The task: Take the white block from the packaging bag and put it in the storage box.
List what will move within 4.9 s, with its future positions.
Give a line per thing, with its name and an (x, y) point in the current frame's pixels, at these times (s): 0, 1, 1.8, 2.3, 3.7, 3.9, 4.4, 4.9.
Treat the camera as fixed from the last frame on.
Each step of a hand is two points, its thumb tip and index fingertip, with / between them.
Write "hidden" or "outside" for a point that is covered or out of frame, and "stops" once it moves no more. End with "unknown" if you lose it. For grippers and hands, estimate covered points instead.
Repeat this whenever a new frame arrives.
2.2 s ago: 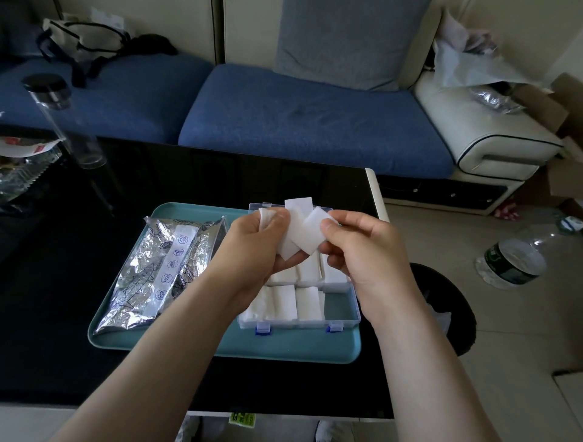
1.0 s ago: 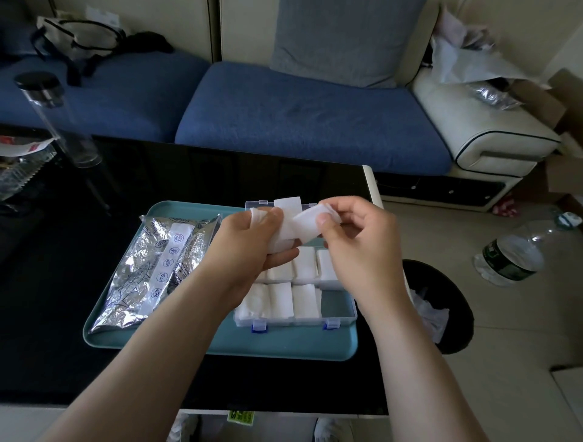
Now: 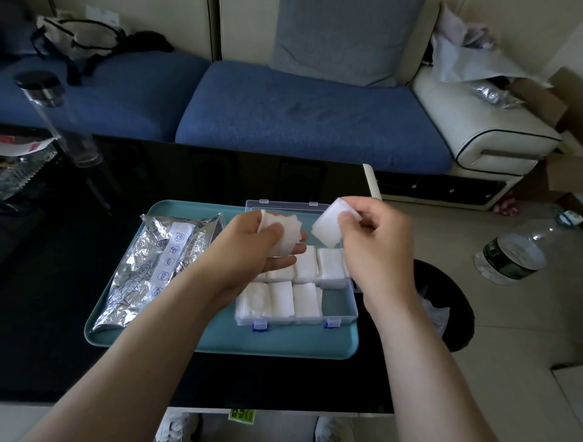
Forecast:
small stack of white pads: (290, 232) (295, 233) (295, 241) (287, 233) (291, 252) (303, 249) (333, 293) (331, 302)
left hand: (277, 227)/(288, 225) (283, 218)/(295, 225) (287, 239)/(314, 235) (267, 231)/(290, 223) (290, 266)/(288, 218) (286, 259)/(292, 235) (299, 310)/(317, 300) (300, 313)/(319, 298)
right hand: (348, 217)/(338, 200) (311, 225)/(320, 204) (298, 224)/(298, 210) (345, 210)/(337, 200) (297, 244)/(287, 242) (311, 246)/(304, 228) (343, 285)/(331, 269) (338, 279)/(335, 275)

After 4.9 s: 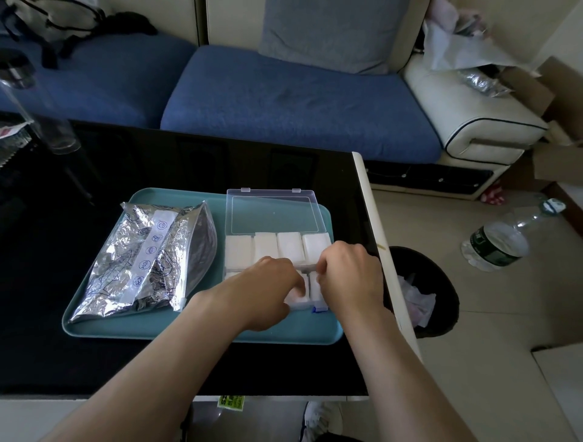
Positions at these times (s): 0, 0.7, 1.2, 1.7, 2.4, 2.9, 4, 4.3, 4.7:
silver foil packaging bag: (146, 259) (146, 259) (147, 253) (152, 267) (143, 280) (145, 276) (140, 271) (127, 259) (128, 260)
small stack of white pads: hidden hidden hidden hidden hidden (156, 237) (186, 227) (193, 235) (201, 246)
left hand: (286, 299)/(305, 285) (247, 233)/(266, 222) (156, 247)/(154, 237) (129, 235)/(124, 234) (132, 215)/(140, 236) (126, 204)/(128, 230) (159, 210)/(180, 208) (183, 241)/(207, 215) (180, 239)/(185, 225)
right hand: (325, 265)/(321, 262) (318, 256)/(316, 254) (229, 249)/(201, 243) (190, 261)/(181, 270) (157, 266)/(158, 269) (166, 253)/(162, 258) (181, 260)/(184, 238) (197, 246)/(184, 237) (212, 232)/(200, 222)

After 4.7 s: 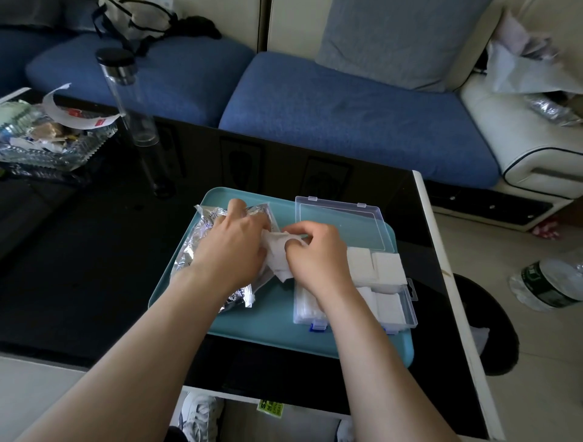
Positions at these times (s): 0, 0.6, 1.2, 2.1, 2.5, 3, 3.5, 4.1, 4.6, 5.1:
small stack of white pads: (281, 252) (328, 232) (355, 211) (369, 222) (364, 223) (363, 223) (360, 231) (359, 230) (364, 243) (365, 241)
left hand: (261, 243)/(264, 230) (285, 269)/(293, 226) (356, 212)/(350, 206) (345, 217)/(355, 205) (355, 218)/(352, 204) (340, 209)/(345, 205) (342, 218)/(345, 205) (343, 218)/(345, 202) (351, 233)/(357, 224) (345, 231)/(358, 229)
right hand: (294, 240)/(282, 229) (348, 225)/(338, 213) (376, 213)/(380, 196) (392, 220)/(389, 208) (384, 222)/(383, 208) (398, 217)/(398, 206) (383, 229)/(371, 217) (370, 227)/(378, 220) (370, 238)/(368, 212) (372, 235)/(376, 215)

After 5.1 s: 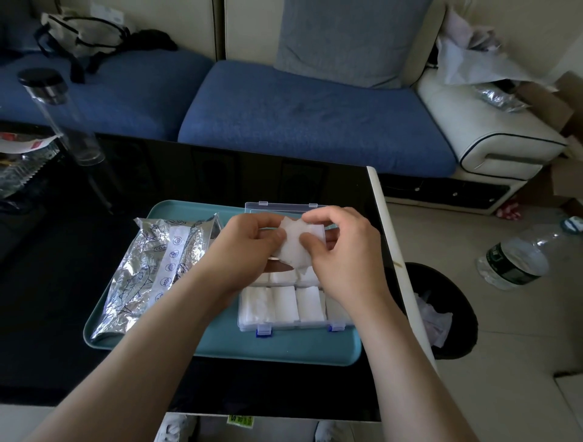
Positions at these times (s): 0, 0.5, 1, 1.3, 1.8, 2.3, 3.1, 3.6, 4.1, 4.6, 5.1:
small stack of white pads: (298, 242) (300, 244) (304, 235) (303, 233) (306, 229) (304, 239) (298, 229) (290, 235) (303, 240) (355, 259) (336, 299)
left hand: (278, 234)/(293, 230) (277, 239)/(301, 234) (269, 241)/(295, 229) (276, 235)/(298, 222) (298, 251)/(308, 220) (281, 243)/(308, 233) (274, 232)/(283, 221) (278, 232)/(297, 231) (297, 244)/(309, 234) (313, 277)/(323, 269) (306, 321)/(323, 298)
right hand: (304, 234)/(305, 215) (297, 236)/(297, 212) (329, 226)/(323, 209) (314, 225)/(312, 208) (315, 219)/(316, 205) (306, 226)/(302, 211) (333, 213)/(327, 212) (297, 222)/(303, 215) (304, 238)/(309, 223) (351, 255)/(351, 241) (337, 290)/(343, 278)

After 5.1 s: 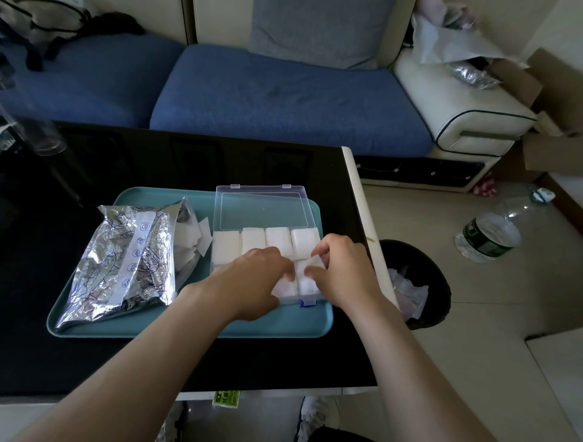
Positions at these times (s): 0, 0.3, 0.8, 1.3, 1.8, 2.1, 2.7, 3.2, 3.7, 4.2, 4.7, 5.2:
large bunch of white pads: hidden hidden hidden hidden (186, 231) (173, 235) (178, 221) (186, 216) (188, 223) (177, 227) (178, 221) (180, 222)
left hand: (277, 297)/(295, 274) (278, 293)/(303, 270) (266, 253)/(269, 265) (185, 240)/(163, 203) (164, 239)/(155, 225) (144, 241)/(145, 223) (161, 229)/(166, 221) (175, 229)/(158, 235) (155, 238)/(158, 239) (155, 244)/(170, 238) (171, 245)/(166, 215) (165, 242)/(169, 224)
right hand: (308, 266)/(314, 254) (311, 265)/(315, 249) (311, 271)/(310, 273) (231, 229)/(232, 226) (204, 237)/(204, 239) (186, 236)/(188, 239) (192, 228)/(194, 241) (190, 226)/(198, 233) (190, 232)/(194, 233) (157, 237)/(172, 217) (189, 235)/(175, 231) (181, 240)/(174, 234)

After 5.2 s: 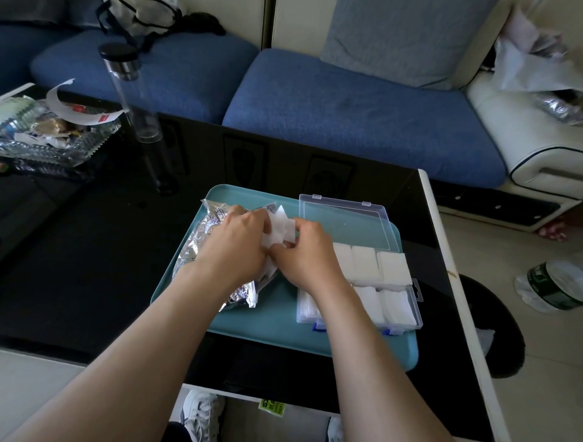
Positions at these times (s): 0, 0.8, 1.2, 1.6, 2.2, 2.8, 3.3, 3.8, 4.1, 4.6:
large bunch of white pads: (280, 229) (320, 209) (346, 198) (374, 200) (375, 270) (392, 279) (393, 282) (393, 280) (399, 292) (389, 287)
left hand: (262, 246)/(266, 229) (263, 246)/(247, 248) (273, 225)/(288, 230) (358, 195)/(351, 213) (392, 271)/(386, 274) (394, 279)/(379, 265) (409, 282)/(407, 275) (396, 277)/(389, 272) (401, 286)/(400, 286) (379, 281)/(385, 278)
right hand: (278, 247)/(273, 240) (336, 218)/(337, 199) (356, 211)/(354, 193) (380, 218)/(381, 197) (429, 281)/(393, 292) (483, 292)/(477, 277) (438, 287)/(445, 267) (465, 283)/(474, 274) (442, 298)/(443, 283) (450, 299)/(445, 280)

